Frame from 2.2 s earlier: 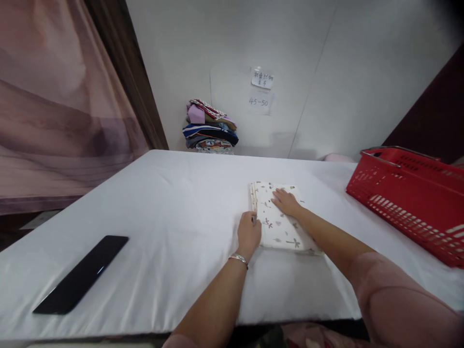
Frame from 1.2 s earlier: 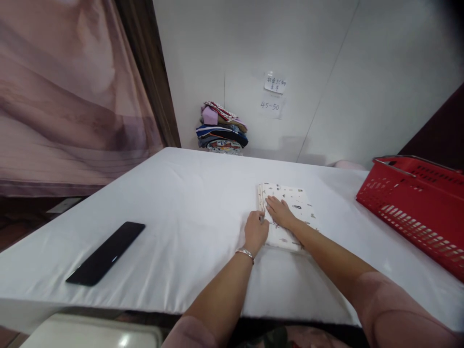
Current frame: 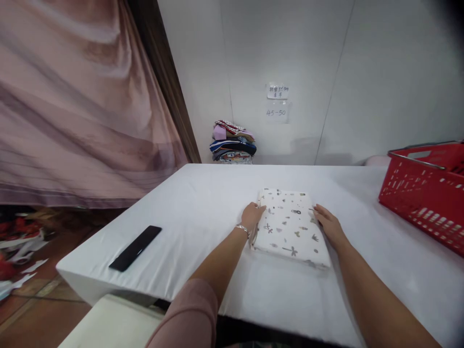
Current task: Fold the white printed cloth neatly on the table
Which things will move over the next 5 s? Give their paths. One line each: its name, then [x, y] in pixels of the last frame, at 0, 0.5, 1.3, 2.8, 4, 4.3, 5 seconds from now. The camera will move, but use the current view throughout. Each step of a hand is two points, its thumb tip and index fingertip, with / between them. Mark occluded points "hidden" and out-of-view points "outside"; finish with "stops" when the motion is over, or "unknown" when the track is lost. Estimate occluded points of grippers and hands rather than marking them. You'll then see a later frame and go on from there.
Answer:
left hand: [265, 207]/[259, 208] [263, 207]/[260, 209] [264, 200]/[262, 202] [262, 195]/[259, 196] [259, 224]/[256, 219] [261, 231]/[256, 226] [276, 226]/[270, 213]

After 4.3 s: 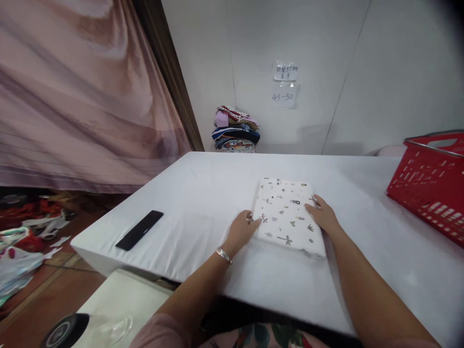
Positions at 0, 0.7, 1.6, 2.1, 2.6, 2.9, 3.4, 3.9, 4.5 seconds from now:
left hand: [258, 219]/[253, 215] [273, 215]/[268, 202] [276, 193]/[268, 185] [274, 198]/[267, 188] [271, 203]/[266, 194] [269, 202]/[264, 193] [260, 220]/[257, 210] [264, 228]/[264, 216] [260, 227]/[263, 218]
right hand: [306, 205]/[312, 196] [308, 206]/[312, 195] [307, 206]/[311, 196] [306, 205]/[311, 196] [308, 206]/[313, 198] [312, 212]/[317, 205] [318, 232]/[324, 217] [299, 231]/[297, 217] [267, 203]/[262, 196]

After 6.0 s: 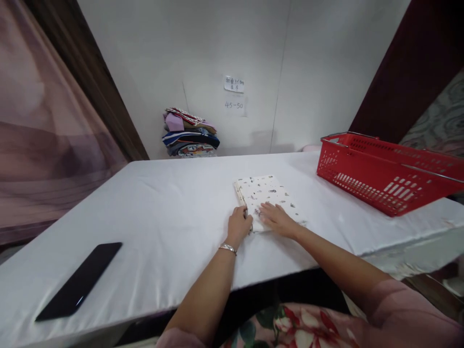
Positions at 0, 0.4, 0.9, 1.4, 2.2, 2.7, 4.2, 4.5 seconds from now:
white printed cloth: [267, 201] [267, 202] [274, 205] [277, 204] [281, 202] [281, 202] [277, 206] [277, 207]
left hand: [248, 217]/[248, 209] [248, 216]/[247, 207] [261, 222]/[262, 217] [252, 217]/[256, 218] [248, 194]/[247, 187] [247, 194]/[247, 187] [258, 197]/[254, 191] [260, 197]/[255, 190]
right hand: [264, 219]/[259, 211] [293, 211]/[294, 202] [305, 204]/[304, 196] [263, 226]/[260, 210] [261, 231]/[258, 212] [266, 239]/[260, 221] [291, 193]/[293, 186] [291, 199]/[293, 196]

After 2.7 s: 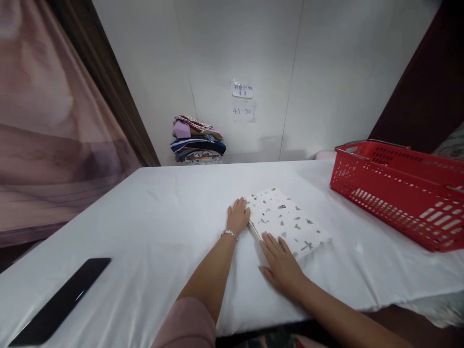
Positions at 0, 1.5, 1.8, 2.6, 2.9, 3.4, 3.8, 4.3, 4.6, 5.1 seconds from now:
left hand: [248, 209]/[248, 201] [259, 214]/[255, 205] [261, 214]/[257, 205] [255, 221]/[250, 213] [254, 215]/[251, 209] [260, 239]/[255, 228] [264, 253]/[264, 242] [264, 251]/[264, 243] [261, 231]/[253, 224] [265, 219]/[257, 220]
right hand: [264, 267]/[259, 243] [297, 210]/[301, 201] [298, 218]/[301, 213] [294, 209]/[294, 207] [295, 213]/[299, 208] [261, 214]/[257, 204] [246, 212]/[242, 207] [260, 204]/[258, 198] [297, 210]/[298, 203] [297, 215]/[298, 213]

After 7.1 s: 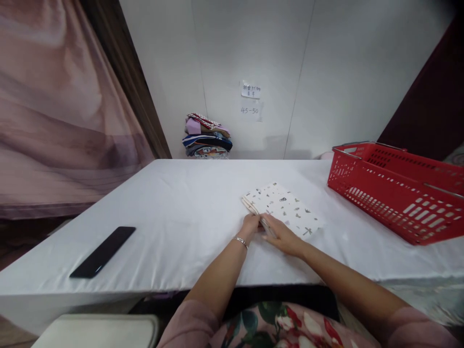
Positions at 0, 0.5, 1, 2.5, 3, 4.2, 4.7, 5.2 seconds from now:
white printed cloth: [283, 213] [282, 216] [281, 215] [283, 214] [282, 217] [279, 221] stops
left hand: [264, 216]/[265, 215] [264, 210]/[262, 213] [265, 212]/[262, 214] [254, 209]/[244, 206] [244, 205]/[244, 205] [243, 207]/[243, 210] stops
right hand: [265, 236]/[261, 214] [297, 202]/[301, 195] [293, 197]/[296, 199] [284, 240]/[269, 227] [290, 249]/[273, 234] [267, 195]/[261, 194] [261, 191]/[259, 193] [259, 192]/[256, 192]

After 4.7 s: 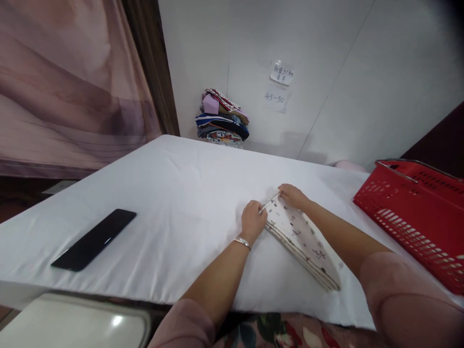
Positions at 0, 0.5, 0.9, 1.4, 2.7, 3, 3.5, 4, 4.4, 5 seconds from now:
right hand: [282, 194]/[279, 195] [279, 194]/[274, 193] [279, 195]/[276, 197] [279, 195]/[275, 198] [275, 194]/[275, 186] [276, 193]/[277, 185] [270, 195]/[274, 192] [268, 193]/[272, 187] [263, 199]/[264, 196] [270, 194]/[274, 189]

